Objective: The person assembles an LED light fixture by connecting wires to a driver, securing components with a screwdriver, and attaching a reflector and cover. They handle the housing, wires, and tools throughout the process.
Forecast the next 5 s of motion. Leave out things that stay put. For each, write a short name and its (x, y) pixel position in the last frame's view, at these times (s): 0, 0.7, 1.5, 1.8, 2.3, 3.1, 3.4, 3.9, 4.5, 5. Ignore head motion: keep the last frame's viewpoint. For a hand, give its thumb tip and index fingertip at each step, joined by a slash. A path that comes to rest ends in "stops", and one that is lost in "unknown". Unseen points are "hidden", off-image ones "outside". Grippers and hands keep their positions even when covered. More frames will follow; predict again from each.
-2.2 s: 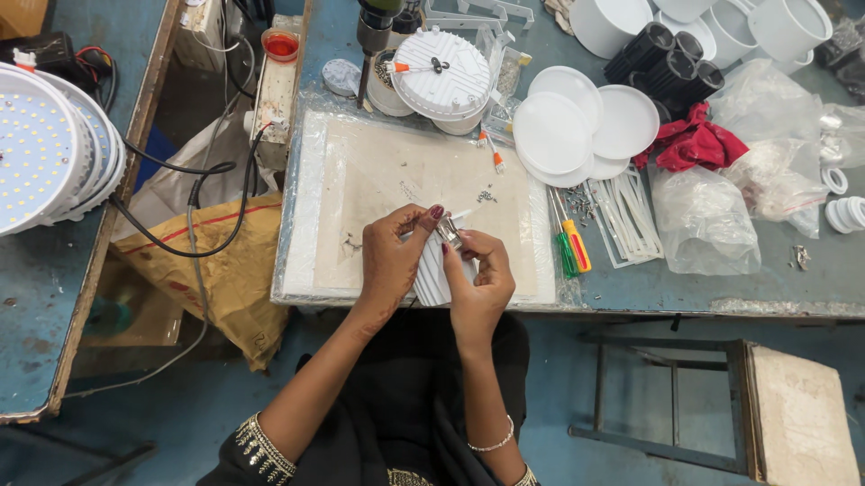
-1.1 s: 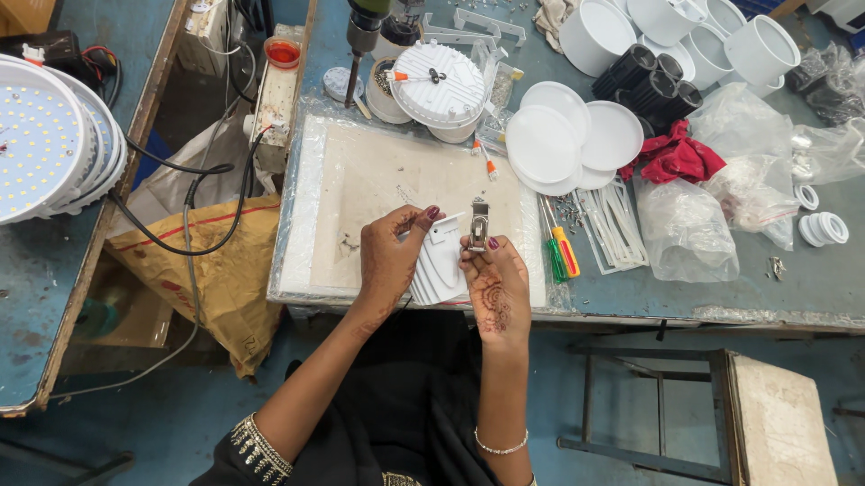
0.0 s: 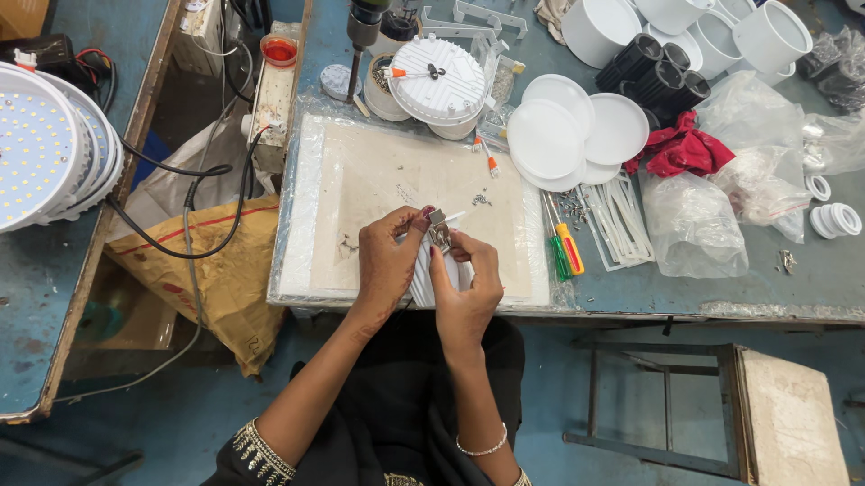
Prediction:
metal spring clip: (439, 231) (437, 235) (435, 239) (435, 238) (410, 245) (381, 252) (371, 254) (432, 236) (449, 232) (449, 231)
white ribbed light housing: (435, 267) (434, 270) (433, 268) (434, 268) (422, 268) (396, 254) (397, 273) (441, 262) stops
left hand: (429, 213)/(430, 222) (435, 221)/(433, 227) (430, 221)/(430, 228) (431, 220)/(433, 224) (406, 223)/(402, 231) (390, 195)/(386, 198) (365, 223)/(362, 224) (430, 216)/(429, 221) (448, 215)/(443, 224) (449, 212)/(448, 219)
right hand: (434, 251)/(453, 231) (430, 253)/(447, 236) (429, 252)/(447, 237) (428, 252)/(447, 239) (442, 278)/(461, 251) (792, 266)/(803, 256) (784, 261)/(778, 265) (687, 225)/(687, 222) (467, 242)/(469, 230) (455, 238)/(457, 228)

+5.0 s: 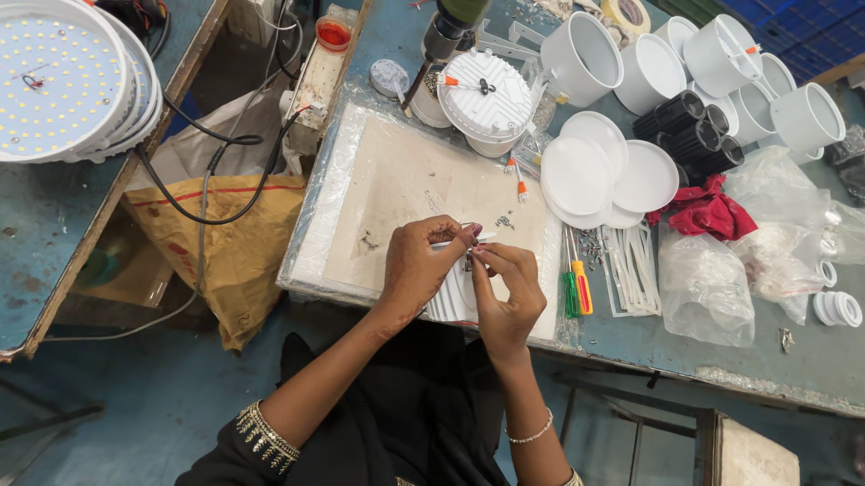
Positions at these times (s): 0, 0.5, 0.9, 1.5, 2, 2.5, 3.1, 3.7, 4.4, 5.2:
green electric screwdriver: (451, 23) (451, 23) (451, 23) (589, 71) (741, 124) (732, 291) (718, 292) (711, 299) (702, 236) (702, 215)
right hand: (474, 259)/(479, 250) (473, 260)/(475, 249) (499, 261)/(494, 242) unknown

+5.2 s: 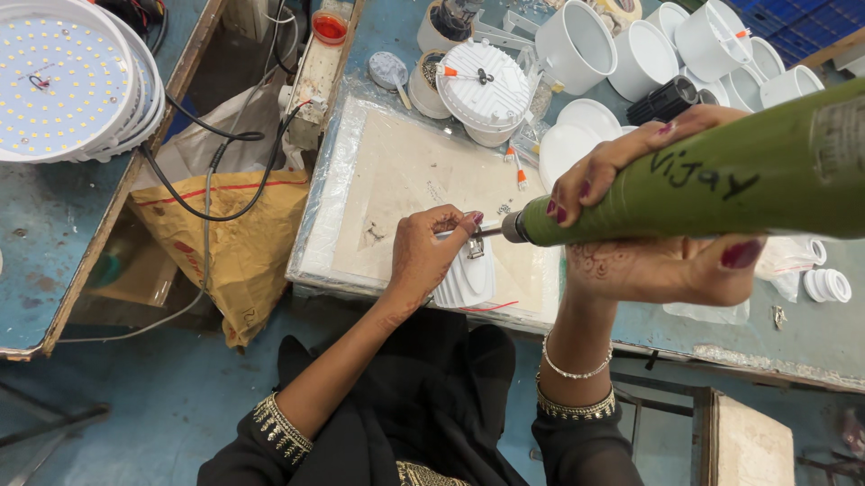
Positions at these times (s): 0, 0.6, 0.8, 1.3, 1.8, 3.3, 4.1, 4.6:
green electric screwdriver: (703, 182) (724, 153) (728, 152) (714, 145) (723, 114) (766, 148) (733, 136) (717, 108)
right hand: (764, 241)/(674, 145) (757, 211)/(660, 138) (745, 207)/(656, 138) (738, 203)/(644, 135) (739, 170)/(648, 106) (804, 205)/(678, 133) (762, 195)/(651, 119) (842, 111)/(720, 49)

